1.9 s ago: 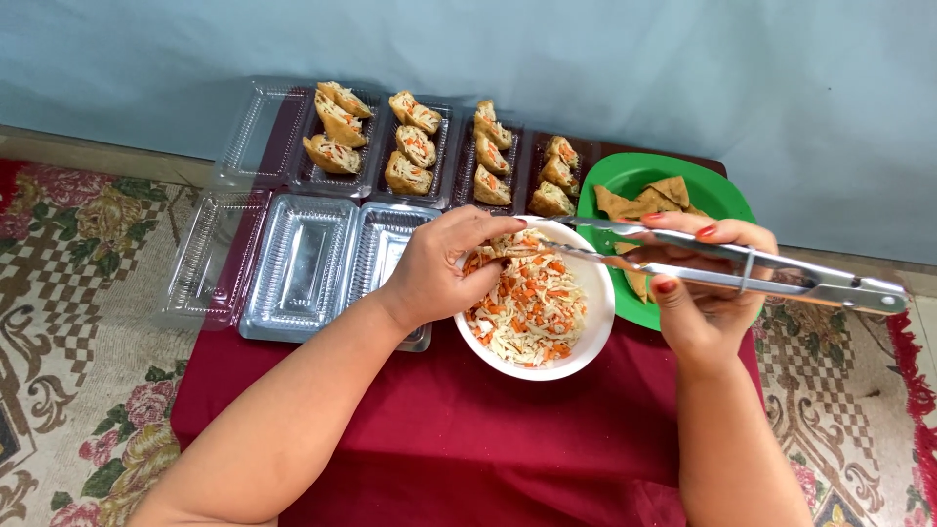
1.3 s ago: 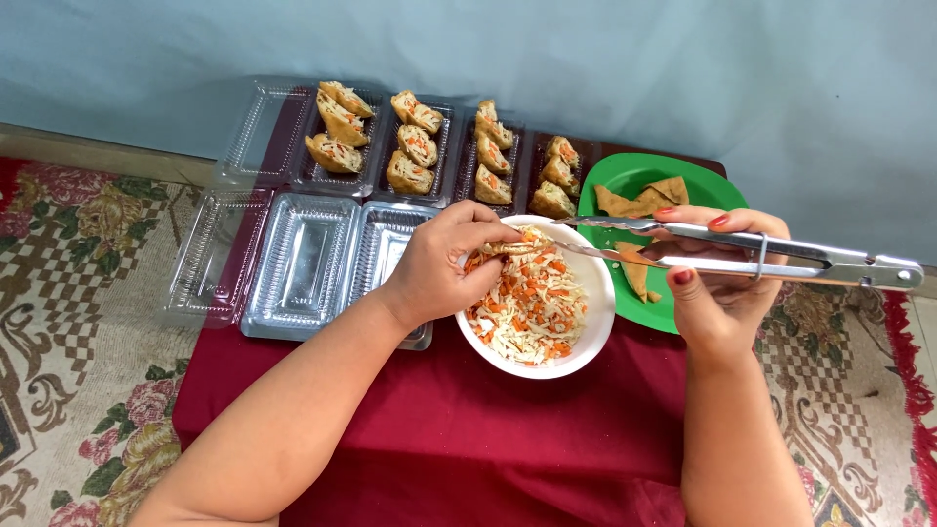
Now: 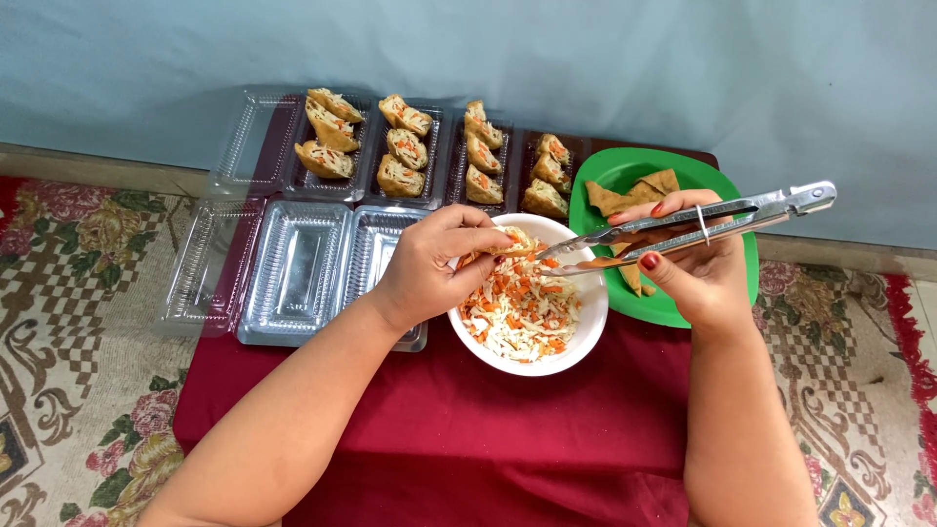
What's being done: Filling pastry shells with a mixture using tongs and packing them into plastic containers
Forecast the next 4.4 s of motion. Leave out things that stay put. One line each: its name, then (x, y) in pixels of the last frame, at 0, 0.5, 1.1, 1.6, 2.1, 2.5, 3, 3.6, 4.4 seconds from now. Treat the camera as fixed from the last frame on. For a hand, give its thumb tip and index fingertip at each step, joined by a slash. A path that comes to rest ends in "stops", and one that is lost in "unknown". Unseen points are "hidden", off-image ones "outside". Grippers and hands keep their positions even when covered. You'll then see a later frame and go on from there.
metal tongs: (691, 228) (683, 229) (680, 230) (679, 230) (672, 232) (688, 279) (669, 277) stops
filled fried pastry shell: (507, 246) (502, 246) (502, 249) (506, 247) (514, 249) (504, 253) (387, 222) (412, 238) (418, 240)
left hand: (497, 255)/(509, 244) (491, 255)/(516, 224) (489, 261)/(514, 230) (493, 259)/(514, 236) (495, 254)/(519, 233) (484, 262)/(502, 191) (381, 240)/(389, 207) (400, 243)/(412, 229) (405, 303)/(405, 276)
right hand: (643, 250)/(665, 211) (635, 251)/(659, 213) (632, 252)/(657, 215) (631, 253)/(656, 213) (621, 250)/(651, 214) (652, 284)/(680, 257) (635, 280)/(664, 261) stops

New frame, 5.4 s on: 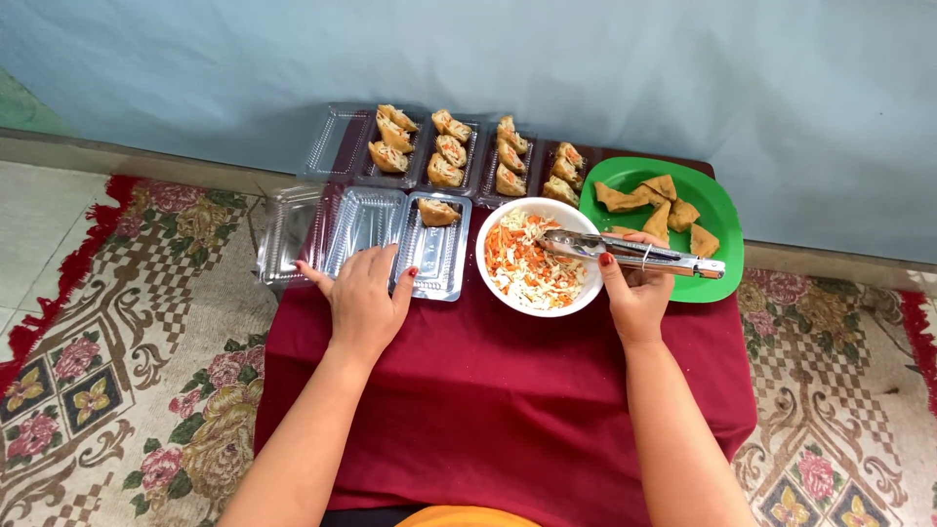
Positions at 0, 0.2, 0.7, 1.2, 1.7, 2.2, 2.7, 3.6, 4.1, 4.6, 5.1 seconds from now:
filled fried pastry shell: (438, 212) (438, 212) (438, 212) (438, 212) (448, 223) (446, 229) (450, 217) (518, 233) (509, 231) (518, 231) (517, 229)
left hand: (411, 266)/(397, 245) (405, 262)/(394, 251) (415, 271)/(407, 258) (423, 237)/(430, 220) (435, 231)/(446, 209) (438, 242)/(446, 221) (445, 229)/(453, 196) (518, 258)/(529, 227) (516, 185)/(527, 216) (511, 231)/(527, 214) (516, 223)/(522, 211)

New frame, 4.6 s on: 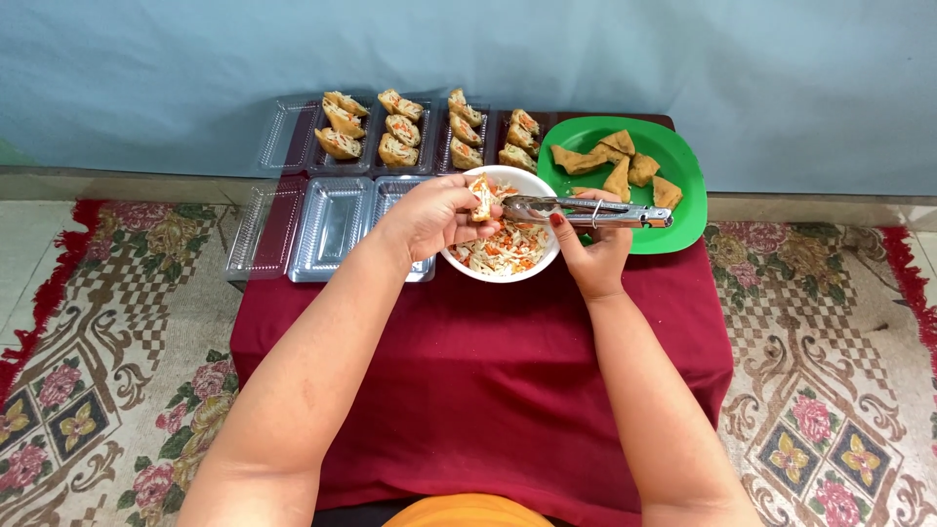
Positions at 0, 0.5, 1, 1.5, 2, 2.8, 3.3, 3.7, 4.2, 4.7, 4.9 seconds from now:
filled fried pastry shell: (480, 201) (478, 198) (372, 158) (333, 191) (338, 192) (331, 213) (335, 217) (336, 213) (340, 188) (351, 195) (343, 195)
left hand: (472, 201)/(488, 183) (476, 192)/(483, 180) (380, 161)/(373, 138) (330, 193)/(319, 181) (341, 189)/(323, 183) (329, 206)/(319, 189) (319, 229)/(343, 204) (326, 217)/(340, 204) (333, 178)/(347, 178) (344, 181)/(354, 192) (336, 186)/(347, 186)

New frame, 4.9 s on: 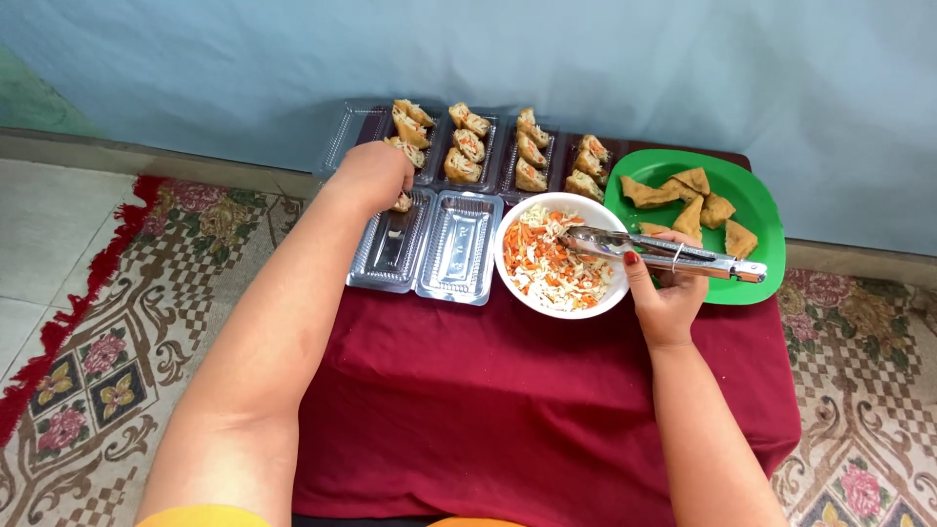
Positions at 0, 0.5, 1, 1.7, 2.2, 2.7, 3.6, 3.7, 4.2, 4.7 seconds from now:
left hand: (394, 191)/(405, 192) (377, 204)/(385, 197) (380, 208)/(377, 187) (390, 202)/(380, 192) (373, 207)/(382, 198) (381, 240)/(389, 238) (399, 191)/(398, 198) (401, 183)/(399, 190) (379, 167)/(380, 175) (392, 183)/(394, 189)

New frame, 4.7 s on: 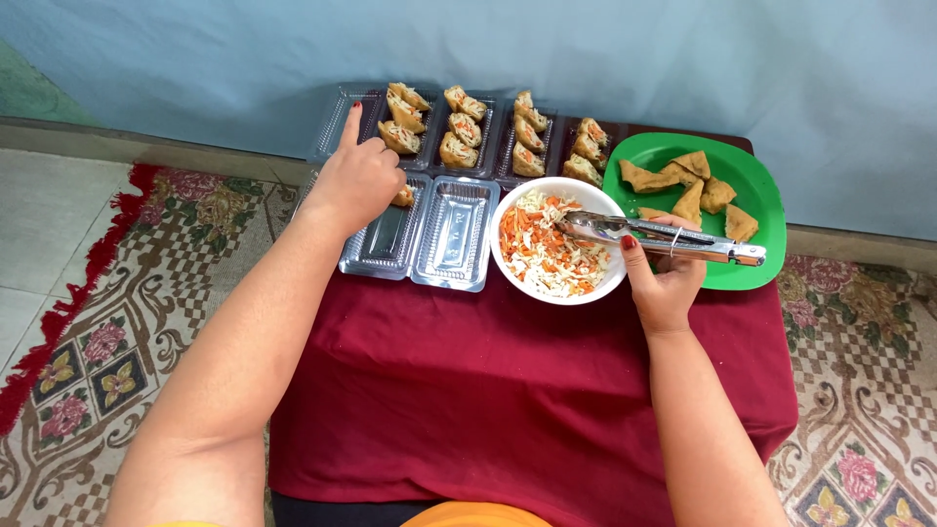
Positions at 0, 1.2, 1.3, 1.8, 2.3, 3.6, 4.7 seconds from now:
metal tongs: (662, 239) (661, 239) (661, 240) (662, 240) (661, 240) (656, 240) (663, 214)
filled fried pastry shell: (401, 195) (396, 195) (397, 195) (397, 196) (399, 198) (396, 191) (385, 181)
left hand: (386, 168)/(388, 175) (388, 184)/(399, 185) (386, 184)/(399, 185) (382, 184)/(396, 189) (387, 202)/(400, 193) (383, 197)/(393, 177) (514, 169)/(530, 178)
right hand: (627, 237)/(659, 223) (626, 237)/(658, 225) (626, 237)/(658, 225) (626, 238)/(658, 226) (626, 239)/(658, 226) (624, 239)/(656, 225) (611, 234)/(635, 198)

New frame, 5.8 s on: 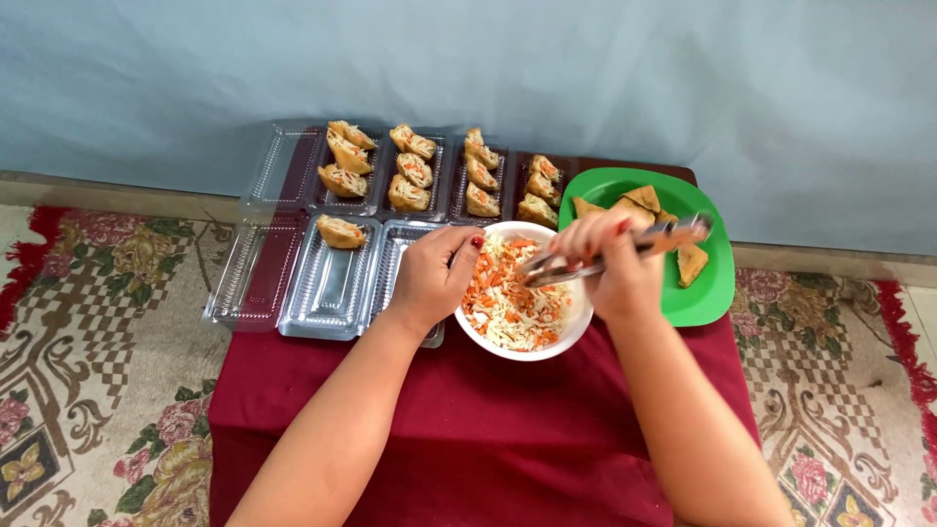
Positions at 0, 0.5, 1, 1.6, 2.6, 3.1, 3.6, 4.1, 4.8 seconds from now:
metal tongs: (615, 250) (617, 227) (605, 231) (609, 243) (565, 262) (617, 228) (602, 223) (585, 265) (653, 232)
right hand: (630, 214)/(595, 251) (641, 180)/(607, 225) (583, 219)/(595, 193) (576, 264)/(585, 231) (527, 297)/(537, 270) (569, 248)/(596, 216) (566, 249)/(581, 214) (545, 292)/(550, 269) (608, 260)/(624, 224)

